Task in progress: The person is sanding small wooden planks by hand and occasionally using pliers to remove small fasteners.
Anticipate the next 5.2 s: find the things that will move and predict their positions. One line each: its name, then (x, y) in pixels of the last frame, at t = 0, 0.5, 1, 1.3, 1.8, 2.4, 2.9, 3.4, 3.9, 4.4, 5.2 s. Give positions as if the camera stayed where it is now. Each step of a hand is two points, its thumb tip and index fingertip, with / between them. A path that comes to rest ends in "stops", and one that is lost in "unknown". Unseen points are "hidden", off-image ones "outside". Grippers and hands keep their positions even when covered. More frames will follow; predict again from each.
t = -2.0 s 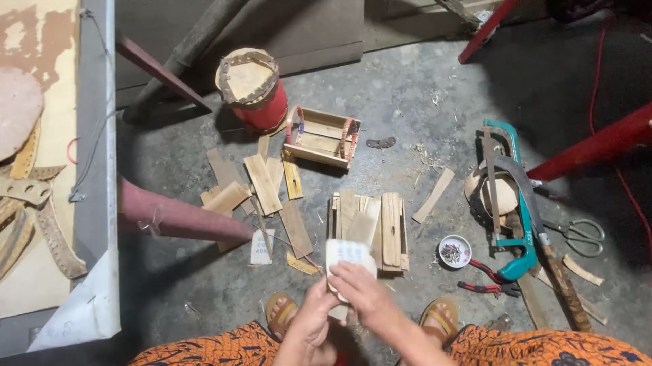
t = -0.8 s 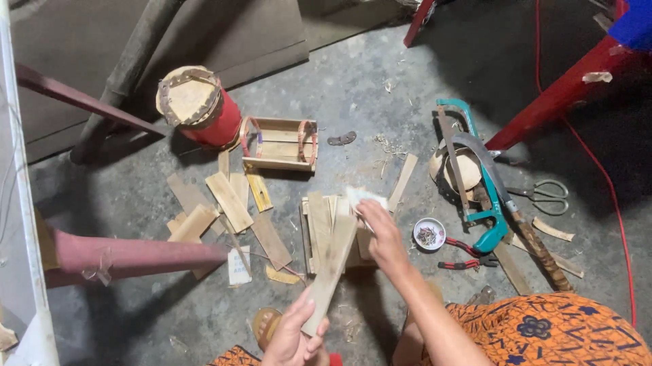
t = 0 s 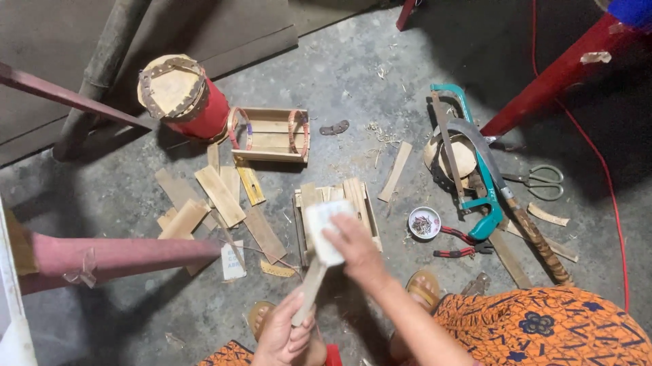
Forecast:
sandpaper sheet with white printed back: (330, 228) (407, 198) (367, 232) (343, 300) (365, 248) (318, 248) (357, 207) (324, 244) (324, 262) (353, 258) (331, 219)
narrow grey-brown wooden slat: (313, 281) (303, 275) (252, 239) (251, 254) stops
narrow pale wooden slat: (326, 212) (326, 212) (326, 212) (326, 212) (328, 223) (328, 273) (320, 272) (320, 298) (284, 256) (272, 300) (282, 308)
left hand: (305, 298)/(318, 284) (296, 292)/(301, 277) (266, 264)/(242, 257) (347, 243)/(325, 223) (320, 236)/(320, 222) (312, 278)/(318, 257) (324, 284)/(308, 247) (318, 279)/(324, 259) (299, 262)/(287, 246) (253, 262)/(250, 253) (313, 298)/(319, 274)
right hand: (325, 230)/(329, 236) (394, 215)/(408, 180) (373, 249)/(369, 230) (352, 319)/(347, 302) (381, 259)/(371, 242) (313, 285)/(305, 267) (378, 245)/(360, 208) (311, 257)/(309, 245) (320, 272)/(310, 264) (362, 264)/(336, 254) (347, 243)/(322, 224)

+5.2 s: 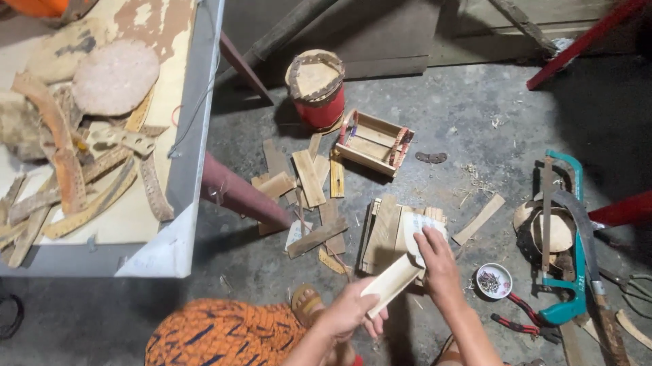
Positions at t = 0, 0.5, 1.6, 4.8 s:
sandpaper sheet with white printed back: (422, 234) (461, 237) (434, 241) (399, 305)
narrow pale wooden slat: (392, 282) (386, 258) (388, 279) (386, 266)
left hand: (378, 297)/(386, 280) (373, 289)/(375, 265) (367, 294)/(374, 281) (324, 186)/(308, 175)
right hand: (427, 262)/(414, 235) (452, 258)/(449, 250) (419, 259)/(422, 238) (408, 326)/(405, 313)

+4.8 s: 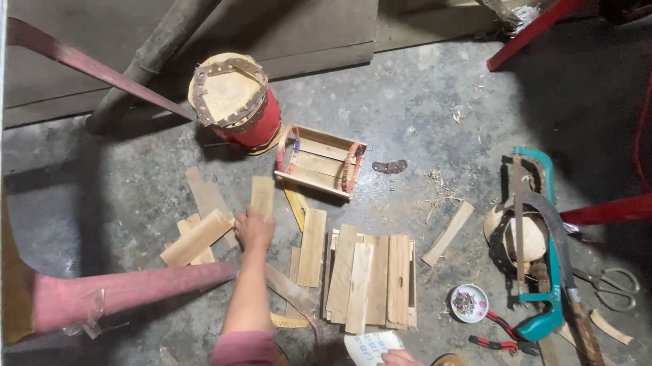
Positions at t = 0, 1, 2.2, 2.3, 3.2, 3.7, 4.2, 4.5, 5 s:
sandpaper sheet with white printed back: (374, 348) outside (432, 314) (379, 343) (479, 231) (453, 319) (373, 353) (394, 364) (460, 268)
wide light wooden plank: (262, 199) (369, 256) (367, 365) (365, 332) (390, 301) (376, 334) (364, 268) (370, 268) (399, 342)
narrow brownish wooden slat: (341, 267) (342, 253) hidden hidden (365, 279) stops
left hand: (271, 217)/(249, 206) (339, 259)/(331, 244) outside outside outside/(385, 345) outside/(389, 341) (341, 330)/(352, 298) (356, 352)/(357, 306) outside/(375, 359)
right hand: outside/(382, 355) outside (421, 339)/(434, 324) (389, 362)/(385, 340) (492, 295)/(467, 234) (477, 329)/(441, 272) outside outside (491, 297)/(455, 266)

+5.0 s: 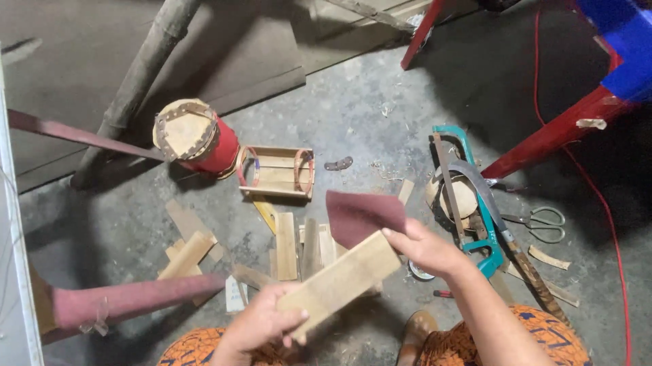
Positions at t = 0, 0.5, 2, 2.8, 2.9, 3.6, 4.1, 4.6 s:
sandpaper sheet with white printed back: (365, 217) (363, 235) (341, 268) (330, 308) (352, 262) (335, 310) (374, 268) (351, 265)
wide light wooden plank: (339, 285) (309, 245) (324, 295) (330, 278) (324, 297) (330, 278) (321, 290) (330, 299)
left hand: (312, 315)/(322, 299) (321, 275)/(316, 248) (295, 284)/(331, 278) (305, 285)/(326, 288) (307, 286)/(340, 300) (307, 283)/(338, 283) (325, 301)/(330, 277) (326, 309)/(332, 280)
right hand: (382, 229)/(367, 218) (361, 262)/(361, 235) (353, 298)/(338, 262) (335, 324)/(324, 297) (375, 262)/(351, 244) (356, 305)/(329, 299) (374, 290)/(378, 262) (376, 266)/(354, 250)

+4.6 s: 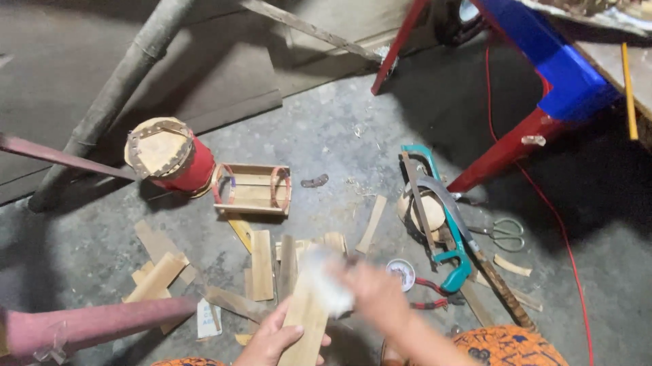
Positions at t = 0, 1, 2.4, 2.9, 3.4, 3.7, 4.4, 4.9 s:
sandpaper sheet with white printed back: (328, 280) (359, 240) (299, 306) (314, 280) (336, 317) (308, 338) (314, 335) (327, 291)
wide light wooden plank: (308, 317) (302, 305) (301, 289) (299, 294) (302, 296) (306, 295) (296, 297) (313, 320)
left hand: (304, 325)/(309, 297) (279, 296)/(322, 314) (290, 313)/(294, 313) (278, 306)/(304, 297) (299, 302)/(305, 283) (309, 315)/(295, 288) (288, 308)/(287, 288) (297, 331)/(294, 309)
right hand: (352, 280)/(330, 264) (369, 260)/(359, 239) (303, 326)/(308, 286) (325, 307)/(322, 272) (348, 344)/(334, 343) (326, 349)/(305, 319) (325, 346)/(296, 322) (343, 309)/(321, 280)

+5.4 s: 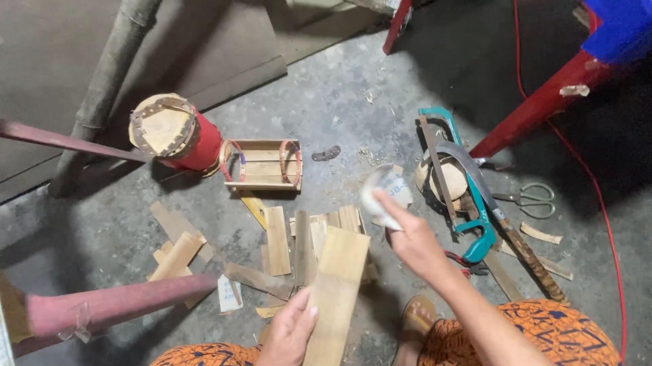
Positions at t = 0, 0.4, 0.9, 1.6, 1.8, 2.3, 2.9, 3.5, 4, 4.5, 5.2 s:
sandpaper sheet with white printed back: (385, 195) (373, 216) (312, 296) (378, 204) (361, 234) (320, 267) (332, 241) (330, 296) (350, 249) (376, 219) (310, 255)
wide light wooden plank: (335, 295) (336, 301) (327, 273) (342, 304) (330, 307) (279, 271) (326, 309) (319, 314) (332, 315) (325, 314) (239, 335)
left hand: (316, 307)/(329, 285) (328, 324)/(343, 292) (337, 333)/(343, 290) (323, 343)/(333, 324) (298, 314)/(299, 292) (306, 284)/(308, 268) (333, 336)/(345, 310) (327, 331)/(340, 325) (326, 353)/(349, 323) (321, 337)/(334, 296) (215, 349)/(252, 315)
right hand: (395, 230)/(376, 192) (367, 242)/(369, 246) (338, 317)/(312, 300) (382, 232)/(374, 201) (376, 254)/(365, 246) (353, 288)/(321, 266) (366, 248)/(339, 236) (338, 329)/(313, 310) (346, 266)/(334, 244) (394, 249)/(362, 220) (333, 287)/(303, 264)

